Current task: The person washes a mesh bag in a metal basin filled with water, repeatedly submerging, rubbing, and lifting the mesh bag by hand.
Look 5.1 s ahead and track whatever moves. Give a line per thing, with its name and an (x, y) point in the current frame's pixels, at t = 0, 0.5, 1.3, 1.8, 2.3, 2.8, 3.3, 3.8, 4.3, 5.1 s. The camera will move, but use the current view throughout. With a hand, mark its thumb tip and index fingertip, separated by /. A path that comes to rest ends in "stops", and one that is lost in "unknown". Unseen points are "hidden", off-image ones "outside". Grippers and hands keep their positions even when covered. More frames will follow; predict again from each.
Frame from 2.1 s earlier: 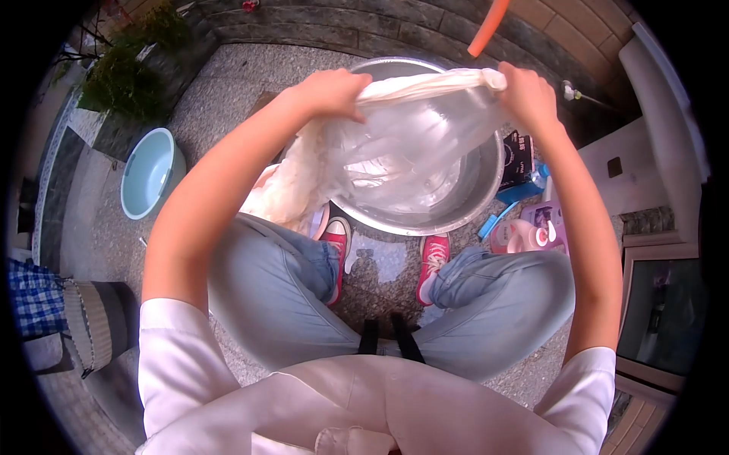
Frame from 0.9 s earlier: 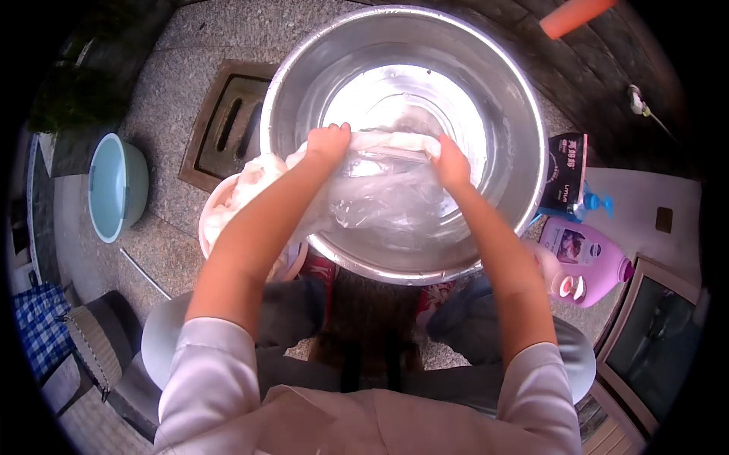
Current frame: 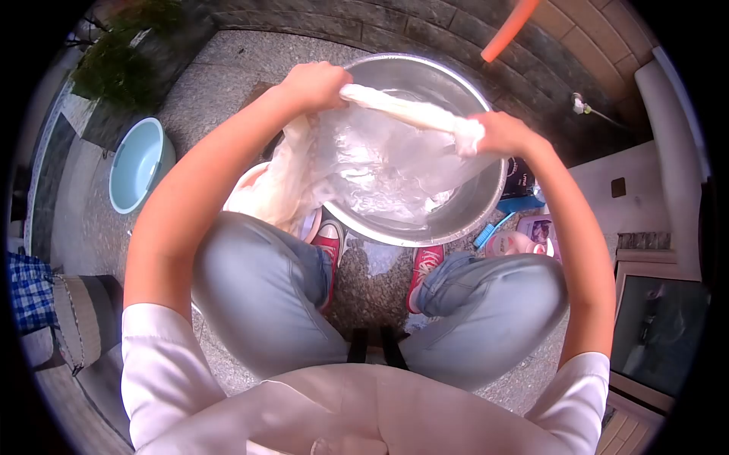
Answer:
white mesh bag: (385, 146) (385, 142) (391, 135) (394, 135) (394, 137) (392, 157) (378, 197) (385, 182) (385, 135) (381, 140)
left hand: (345, 108)/(341, 93) (333, 102)/(334, 103) (355, 108)/(362, 106) (354, 107)/(361, 107) (354, 109)/(362, 105) (362, 139)/(359, 119) (350, 178)/(355, 172) (351, 153)/(356, 154) (341, 101)/(343, 77) (344, 123)/(353, 118)
right hand: (467, 155)/(467, 129) (491, 122)/(475, 122) (488, 91)/(458, 85) (490, 97)/(465, 88) (489, 105)/(463, 99) (456, 139)/(450, 135) (412, 191)/(407, 184) (432, 169)/(428, 162) (465, 105)/(458, 91) (456, 80)/(442, 68)

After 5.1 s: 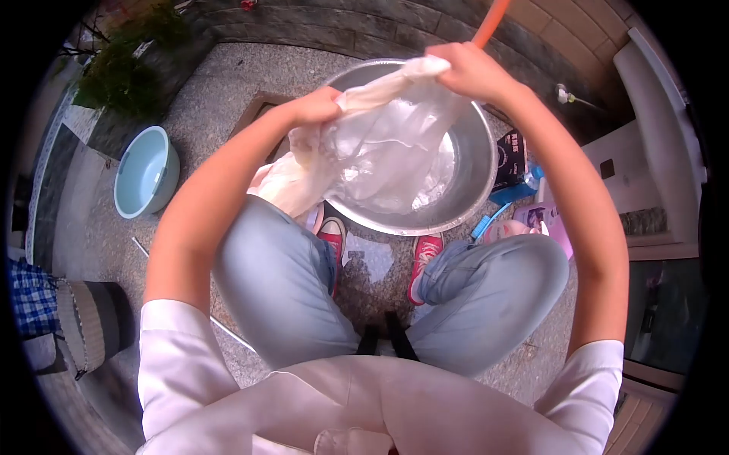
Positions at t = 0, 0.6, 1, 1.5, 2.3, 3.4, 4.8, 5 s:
white mesh bag: (376, 131) (385, 158) (378, 176) (376, 190) (383, 118) (372, 125) (386, 147) (388, 159)
left hand: (343, 118)/(350, 115) (350, 142)/(348, 145) (349, 145)/(350, 143) (347, 178)/(347, 178) (352, 85)/(356, 86) (334, 93)/(342, 94) (376, 126)/(369, 130) (355, 158)/(357, 140)
right hand: (437, 72)/(425, 63) (436, 150)/(426, 147) (422, 170)/(419, 164) (412, 197)/(409, 190) (463, 91)/(451, 81) (450, 102)/(441, 98) (440, 130)/(435, 127) (429, 149)/(424, 140)

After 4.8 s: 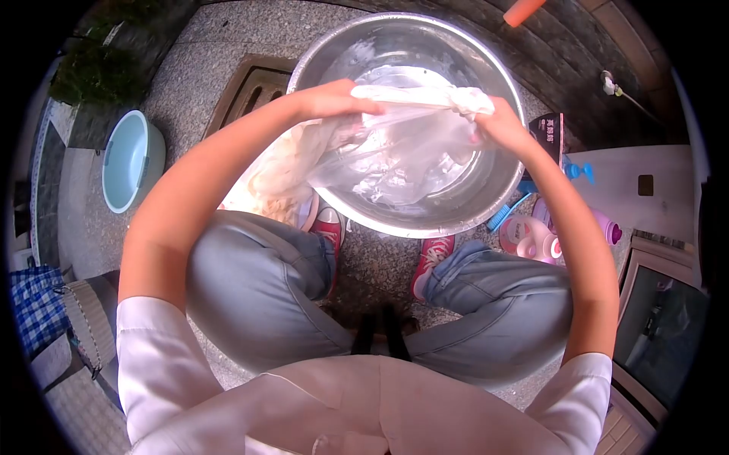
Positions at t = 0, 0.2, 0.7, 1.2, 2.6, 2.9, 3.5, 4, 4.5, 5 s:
white mesh bag: (393, 136) (395, 150) (387, 185) (386, 169) (371, 101) (373, 92) (389, 64) (399, 158) (398, 116) (369, 49)
left hand: (379, 113)/(370, 113) (351, 149)/(355, 122) (357, 192)/(364, 178) (355, 159)/(361, 154) (318, 48)/(325, 32) (311, 32)/(309, 17) (297, 15)/outside (357, 163)/(369, 158) (356, 91)/(369, 80) outside
right hand: (466, 117)/(460, 111) (449, 140)/(444, 125) (413, 189)/(408, 180) (418, 167)/(415, 158) (485, 76)/(473, 72) (488, 68)/(472, 58) (528, 53)/(518, 28) (433, 178)/(426, 165) (447, 108)/(443, 93) outside

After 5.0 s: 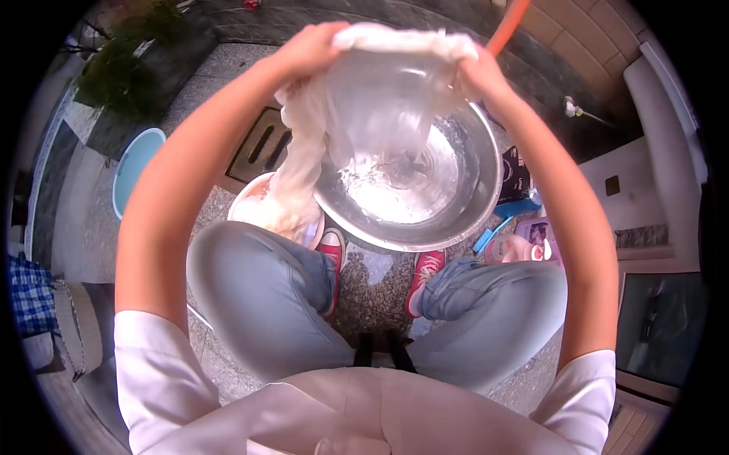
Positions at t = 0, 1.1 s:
white mesh bag: (382, 91) (367, 133)
left hand: (345, 40)/(348, 32) (378, 102)/(354, 101)
right hand: (458, 49)/(445, 35) (388, 105)/(368, 102)

